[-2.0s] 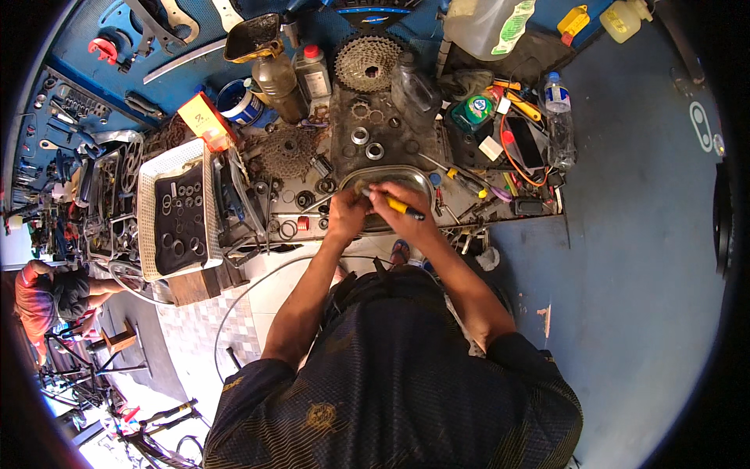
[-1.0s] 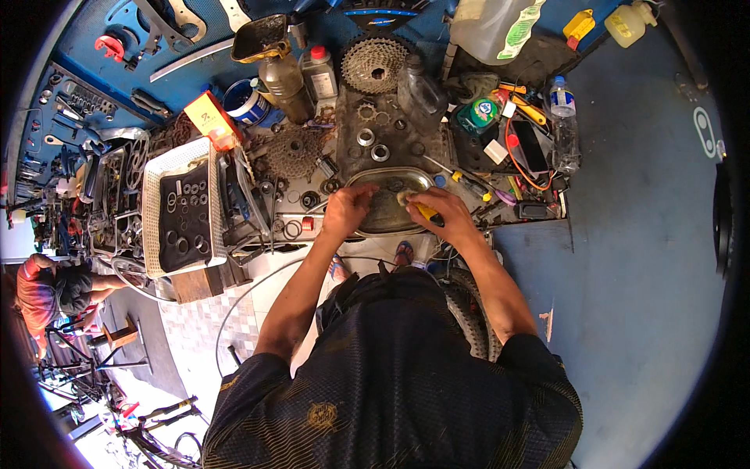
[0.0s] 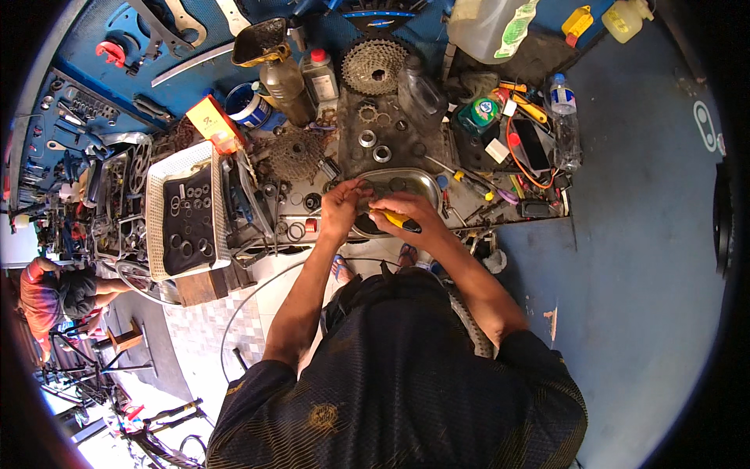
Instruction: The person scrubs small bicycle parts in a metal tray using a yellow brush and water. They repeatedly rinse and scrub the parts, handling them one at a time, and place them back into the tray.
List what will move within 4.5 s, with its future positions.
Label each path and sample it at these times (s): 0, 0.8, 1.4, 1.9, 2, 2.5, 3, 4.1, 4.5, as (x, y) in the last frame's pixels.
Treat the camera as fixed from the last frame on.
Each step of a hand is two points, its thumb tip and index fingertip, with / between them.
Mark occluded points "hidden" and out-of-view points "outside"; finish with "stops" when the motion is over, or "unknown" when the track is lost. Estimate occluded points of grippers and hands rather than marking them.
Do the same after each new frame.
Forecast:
yellow-handled brush: (394, 218) (445, 212) (436, 202) (453, 207) (450, 210) (439, 213) stops
left hand: (357, 189)/(362, 182) (335, 196)/(340, 188) (190, 222)/(189, 223) (368, 201)/(370, 187) (376, 203)/(380, 183) (361, 198)/(367, 189) (366, 194)/(370, 184) stops
right hand: (377, 216)/(378, 205) (433, 208)/(432, 202) (423, 201)/(425, 191) (441, 203)/(444, 191) (439, 208)/(442, 196) (429, 215)/(434, 203) (429, 216)/(434, 207) stops

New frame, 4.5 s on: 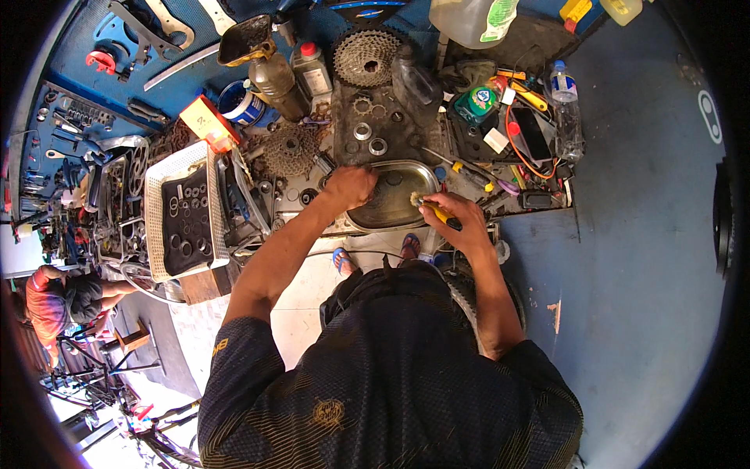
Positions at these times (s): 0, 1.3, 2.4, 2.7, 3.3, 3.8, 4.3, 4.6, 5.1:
yellow-handled brush: (435, 210) (424, 207) (411, 198) (422, 200) (396, 200) (397, 197) (428, 204) (412, 191) (423, 195)
right hand: (426, 212)/(430, 201) (415, 211)/(421, 197) (392, 192)/(394, 194) (403, 197)/(407, 192) (379, 194)/(382, 190) (378, 195)/(383, 194) (413, 207)/(421, 197) (393, 187)/(391, 177) (408, 196)/(407, 188)

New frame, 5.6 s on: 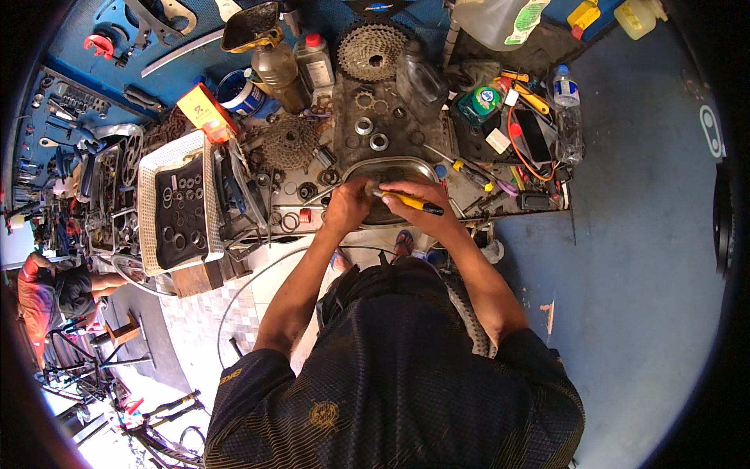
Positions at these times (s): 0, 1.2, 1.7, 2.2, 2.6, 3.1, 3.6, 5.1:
yellow-handled brush: (404, 199) (413, 195) (410, 193) (422, 204) (410, 195) (415, 195) (426, 201) (402, 197)
right hand: (391, 199)/(390, 190) (388, 197)/(391, 189) (392, 197)/(393, 188) (414, 202)/(416, 191) (391, 198)/(393, 186) (398, 191)/(401, 184) (410, 203)/(413, 194) (381, 196)/(384, 188)

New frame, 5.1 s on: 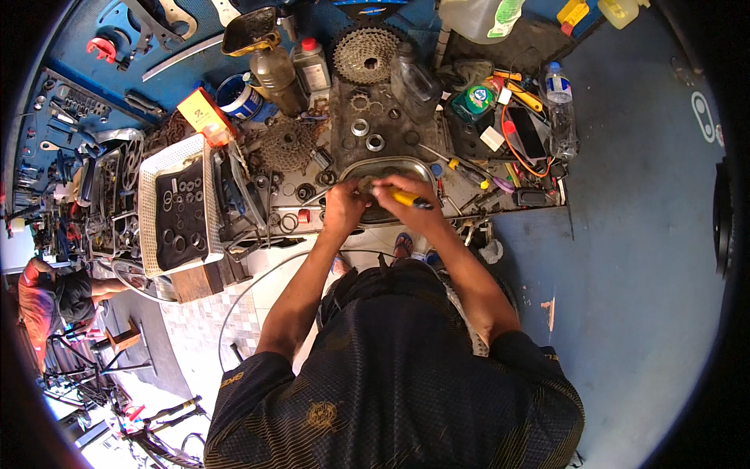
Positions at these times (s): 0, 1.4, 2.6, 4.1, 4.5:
yellow-handled brush: (398, 196) (447, 195) (451, 191) (420, 190) (422, 195)
left hand: (365, 190)/(365, 184) (304, 181)/(292, 166) (375, 188)/(378, 175) (369, 188)/(368, 174) (362, 185)/(372, 176)
right hand: (378, 194)/(380, 187) (432, 190)/(434, 184) (432, 185)/(437, 175) (406, 187)/(411, 183) (409, 195)/(416, 189)

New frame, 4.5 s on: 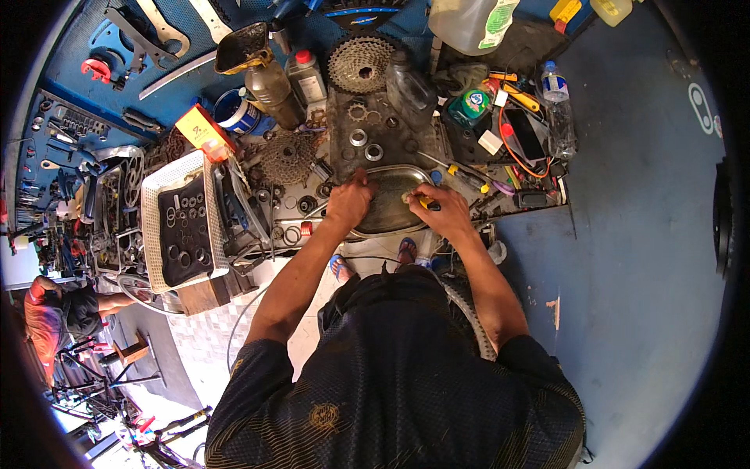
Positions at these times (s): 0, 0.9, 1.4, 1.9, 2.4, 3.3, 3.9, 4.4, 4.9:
yellow-handled brush: (423, 202) (411, 197) (405, 205) (414, 201) (409, 205) (402, 208) (423, 201) (407, 195) (420, 195)
right hand: (409, 203)/(416, 196) (388, 201)/(391, 191) (390, 208)/(392, 197) (402, 205)/(406, 192) (396, 206)/(397, 193) (390, 207)/(389, 193) (410, 199)/(414, 190) (389, 187)/(393, 190) (402, 190)/(407, 193)

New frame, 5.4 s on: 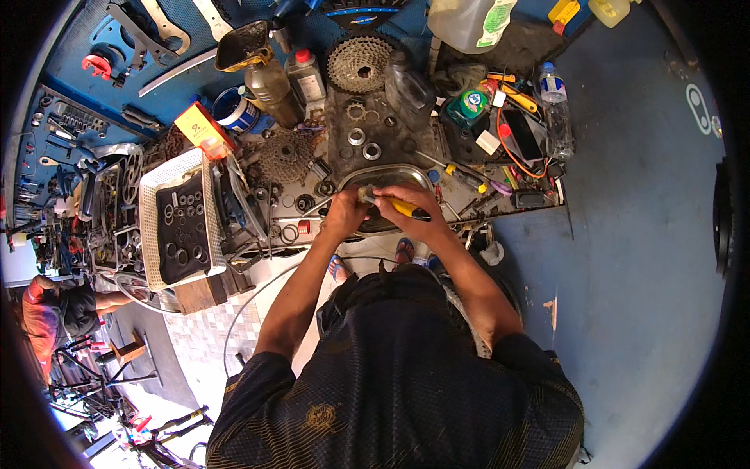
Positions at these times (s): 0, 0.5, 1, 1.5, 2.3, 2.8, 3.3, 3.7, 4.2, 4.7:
yellow-handled brush: (397, 205) (407, 195) (408, 196) (400, 204) (411, 198) (405, 202) (403, 200) (407, 198) (419, 194) (411, 194)
right hand: (385, 203)/(384, 193) (391, 193)/(396, 186) (394, 197)/(399, 190) (388, 201)/(389, 193) (399, 199)/(404, 189) (392, 204)/(396, 193) (386, 202)/(390, 193) (394, 201)/(396, 188) (401, 196)/(406, 188) (395, 192)/(399, 187)

